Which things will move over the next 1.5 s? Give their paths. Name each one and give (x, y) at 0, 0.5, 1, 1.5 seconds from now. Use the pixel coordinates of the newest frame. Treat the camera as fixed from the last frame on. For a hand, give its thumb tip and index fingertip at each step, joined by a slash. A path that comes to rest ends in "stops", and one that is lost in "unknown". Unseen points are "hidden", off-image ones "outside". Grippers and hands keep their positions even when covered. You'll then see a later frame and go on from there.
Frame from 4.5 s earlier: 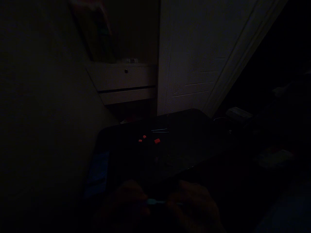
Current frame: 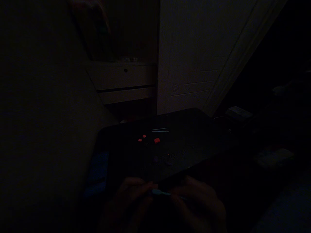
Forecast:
small light-blue brush: (164, 194) (162, 201) (163, 203) (163, 197)
left hand: (146, 195)/(151, 185) (148, 202)/(155, 196) (148, 203)/(159, 198) (141, 195)/(148, 190)
right hand: (172, 192)/(171, 194) (170, 197)/(169, 203) (174, 197)/(169, 206) (171, 194)/(170, 202)

